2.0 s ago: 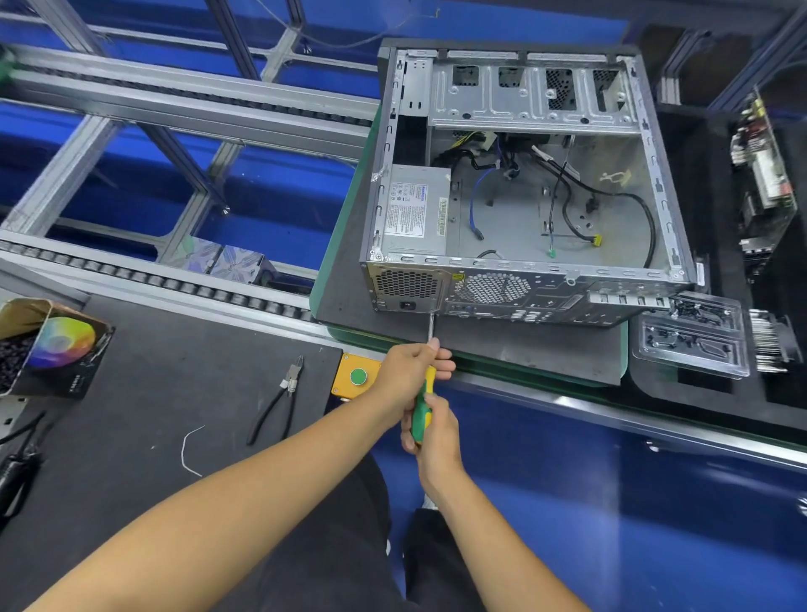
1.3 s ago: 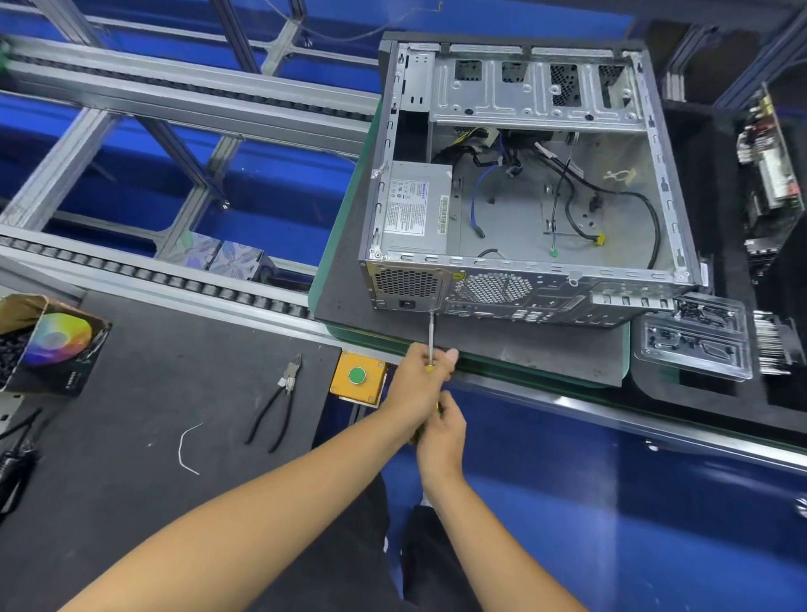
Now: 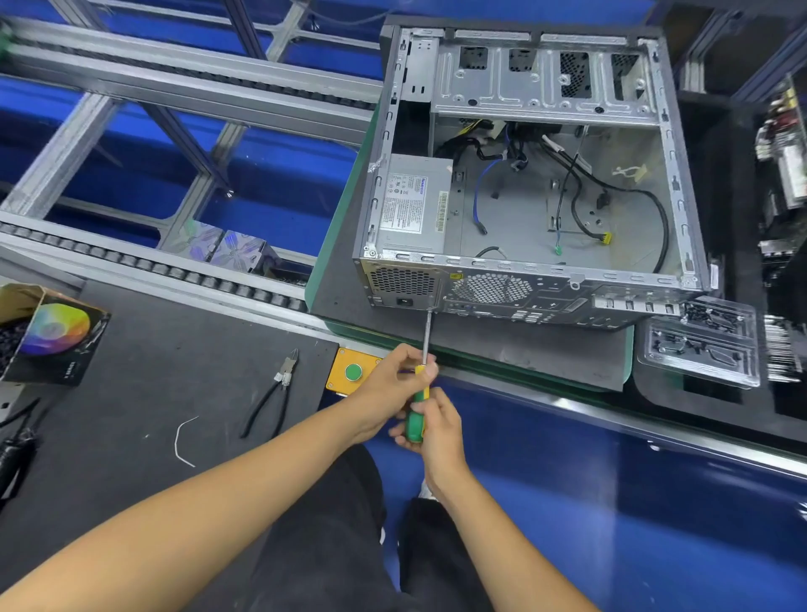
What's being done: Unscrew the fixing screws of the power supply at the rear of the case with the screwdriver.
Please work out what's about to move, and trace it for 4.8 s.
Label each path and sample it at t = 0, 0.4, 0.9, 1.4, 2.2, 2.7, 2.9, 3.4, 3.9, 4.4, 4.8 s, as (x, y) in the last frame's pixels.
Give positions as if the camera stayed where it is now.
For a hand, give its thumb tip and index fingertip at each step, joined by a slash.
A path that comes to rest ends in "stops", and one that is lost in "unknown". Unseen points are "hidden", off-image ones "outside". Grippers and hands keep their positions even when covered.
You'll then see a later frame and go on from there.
left hand: (436, 366)/(433, 364) (420, 370)/(423, 362) (427, 351)/(423, 360) (430, 350)/(427, 358) (424, 370)/(432, 361) (425, 366)/(430, 362) (437, 365)/(435, 357) (425, 359)/(436, 362) (424, 368)/(424, 367) (427, 376)/(425, 361) (443, 366)/(429, 355)
right hand: (414, 405)/(410, 406) (419, 406)/(400, 409) (413, 417)/(406, 420) (412, 411)/(402, 417) (421, 404)/(402, 413) (418, 402)/(403, 407) (413, 403)/(399, 406) (414, 401)/(398, 403) (421, 401)/(405, 401) (420, 399)/(403, 400) (411, 406)/(405, 384)

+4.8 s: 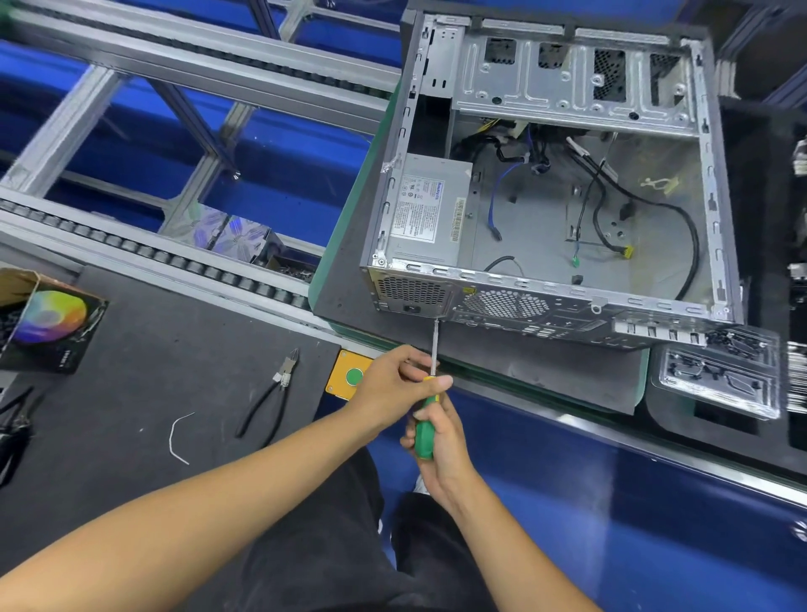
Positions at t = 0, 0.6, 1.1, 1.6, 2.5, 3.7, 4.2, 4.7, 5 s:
green and yellow screwdriver: (431, 397) (433, 400) (429, 435) (434, 437) (460, 389) (695, 291) (680, 284) stops
open metal computer case: (551, 180) (551, 180) (551, 180) (551, 180) (551, 180) (537, 158) (522, 130) stops
left hand: (448, 378)/(434, 365) (441, 338)/(424, 327) (441, 320)/(430, 320) (438, 321)/(431, 321) (435, 334)/(423, 335) (440, 284)/(440, 280) (482, 309)/(492, 303) (595, 343)/(591, 342) (731, 334)/(718, 335)
right hand: (413, 417)/(408, 393) (417, 412)/(425, 407) (423, 398)/(411, 404) (429, 396)/(422, 407) (458, 398)/(463, 416) (668, 301)/(650, 298) (643, 305)/(647, 309) (633, 316)/(643, 288) (766, 338)/(772, 305)

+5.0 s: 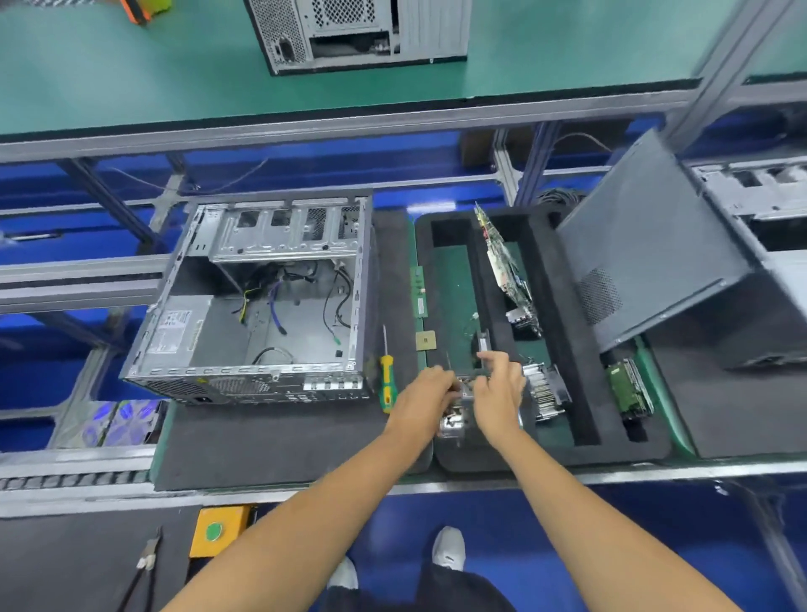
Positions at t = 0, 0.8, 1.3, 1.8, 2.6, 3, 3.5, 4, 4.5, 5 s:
green and yellow screwdriver: (387, 372) (387, 372) (387, 372) (387, 372) (387, 372) (417, 365) (413, 368) (403, 390) (397, 391) (391, 391)
open metal computer case: (265, 303) (278, 305) (283, 301) (298, 292) (297, 294) (297, 296) (298, 296) (300, 294) (290, 298) (290, 301)
grey power supply with cables: (177, 334) (177, 334) (207, 340) (207, 342) (213, 341) (213, 342) (212, 340) (212, 338) (219, 339) (216, 332)
left hand: (457, 389)/(453, 392) (303, 272)/(295, 268) (234, 306)/(232, 306) (231, 308)/(240, 300) (249, 311)/(245, 306) (248, 311)/(246, 309) (249, 311)/(250, 308) (247, 310)/(249, 308) (244, 304)/(241, 303) (246, 299)/(246, 275)
right hand: (484, 382)/(478, 357) (345, 287)/(356, 279) (226, 350)/(240, 368) (249, 378)/(233, 363) (417, 372)/(425, 358) (417, 375)/(440, 365) (409, 371)/(431, 367) (401, 387)/(420, 380) (259, 331)/(270, 338) (229, 366)/(264, 376)

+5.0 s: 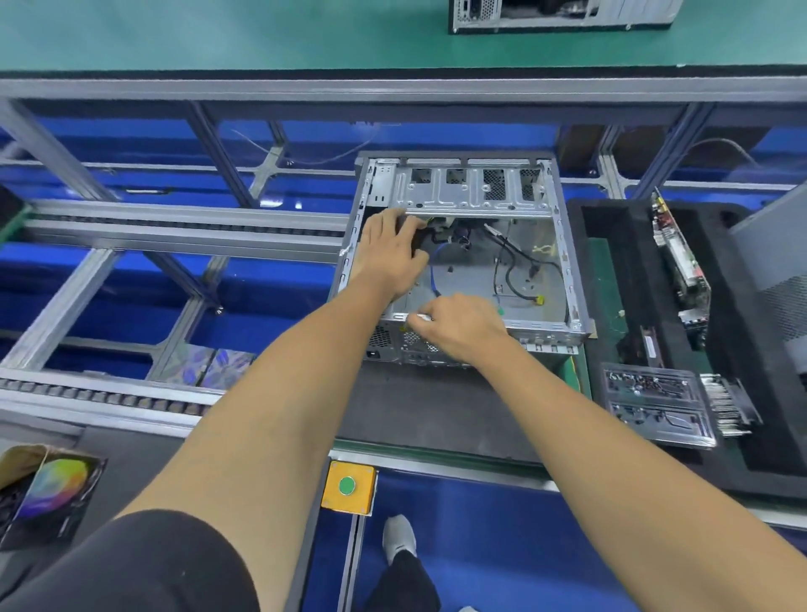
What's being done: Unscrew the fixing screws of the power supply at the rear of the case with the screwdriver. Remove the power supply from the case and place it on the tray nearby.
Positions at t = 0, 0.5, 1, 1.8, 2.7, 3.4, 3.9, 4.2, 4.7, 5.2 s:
grey power supply with cables: (385, 280) (391, 276) (388, 272) (382, 272) (390, 274) (400, 272) (408, 252) (386, 213) (358, 141) (388, 55)
left hand: (418, 251)/(417, 227) (427, 234)/(419, 191) (430, 225)/(420, 207) (431, 255)/(427, 240) (435, 259)/(421, 229) (428, 266)/(414, 236) (441, 233)/(440, 200) (417, 183)/(420, 145) (382, 112)/(372, 58) (400, 46)/outside
right hand: (411, 314)/(435, 332) (413, 323)/(440, 330) (416, 325)/(438, 333) (416, 329)/(439, 333) (417, 330)/(435, 328) (416, 330)/(436, 314) (416, 331)/(436, 310) (416, 330)/(435, 312) (411, 329)/(432, 311) (409, 320)/(422, 300)

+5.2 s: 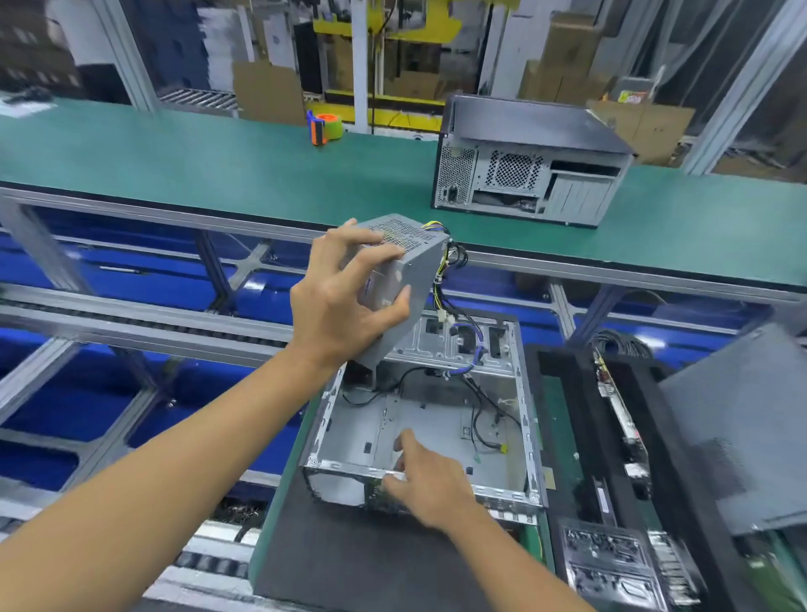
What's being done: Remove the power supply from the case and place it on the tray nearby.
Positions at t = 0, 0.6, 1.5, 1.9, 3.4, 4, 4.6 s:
grey power supply with cables: (393, 288) (390, 327) (386, 394) (405, 394) (415, 357) (508, 351) (571, 336)
left hand: (402, 281)/(395, 248) (383, 329)/(369, 295) (378, 387)/(365, 358) (404, 396)/(396, 368) (382, 333)/(362, 312) (414, 370)/(396, 373) (479, 485)/(455, 478)
right hand: (385, 477)/(398, 453) (465, 352)/(471, 338) (530, 288)/(514, 308) (525, 312)/(503, 329) (467, 350)/(478, 311) (554, 347)/(554, 331) (616, 344)/(591, 343)

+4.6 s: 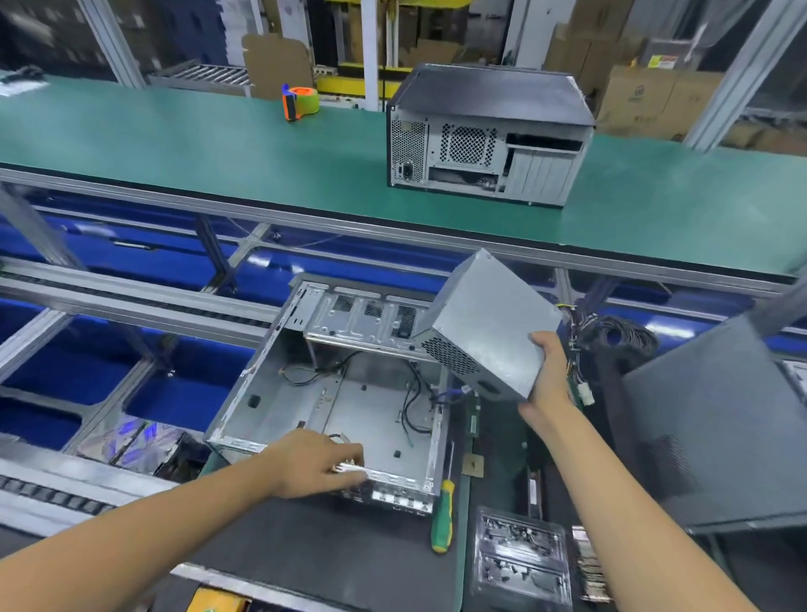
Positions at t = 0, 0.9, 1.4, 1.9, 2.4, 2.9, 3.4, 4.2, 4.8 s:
grey power supply with cables: (485, 326) (412, 324) (474, 346) (476, 335) (511, 345) (530, 352) (533, 356) (527, 356) (523, 366)
green motherboard: (563, 410) (563, 410) (563, 410) (563, 410) (604, 388) (615, 412) (624, 415) stops
small black component with white label: (532, 493) (532, 493) (532, 493) (532, 493) (532, 493) (532, 493) (532, 493) (532, 493) (524, 507)
left hand: (368, 472)/(359, 463) (385, 344)/(397, 356) (433, 325)/(447, 321) (489, 328)/(448, 310) (520, 342)/(475, 324) (542, 357)/(496, 337) (573, 392)/(520, 367) (539, 357)/(514, 327) (531, 365)/(508, 337)
right hand: (527, 336)/(509, 333) (451, 323)/(462, 293) (515, 330)/(528, 283) (556, 327)/(550, 326) (567, 376)/(561, 375) (625, 435)/(631, 402) (564, 354)/(537, 362) (519, 458)/(523, 455) (506, 474)/(497, 447)

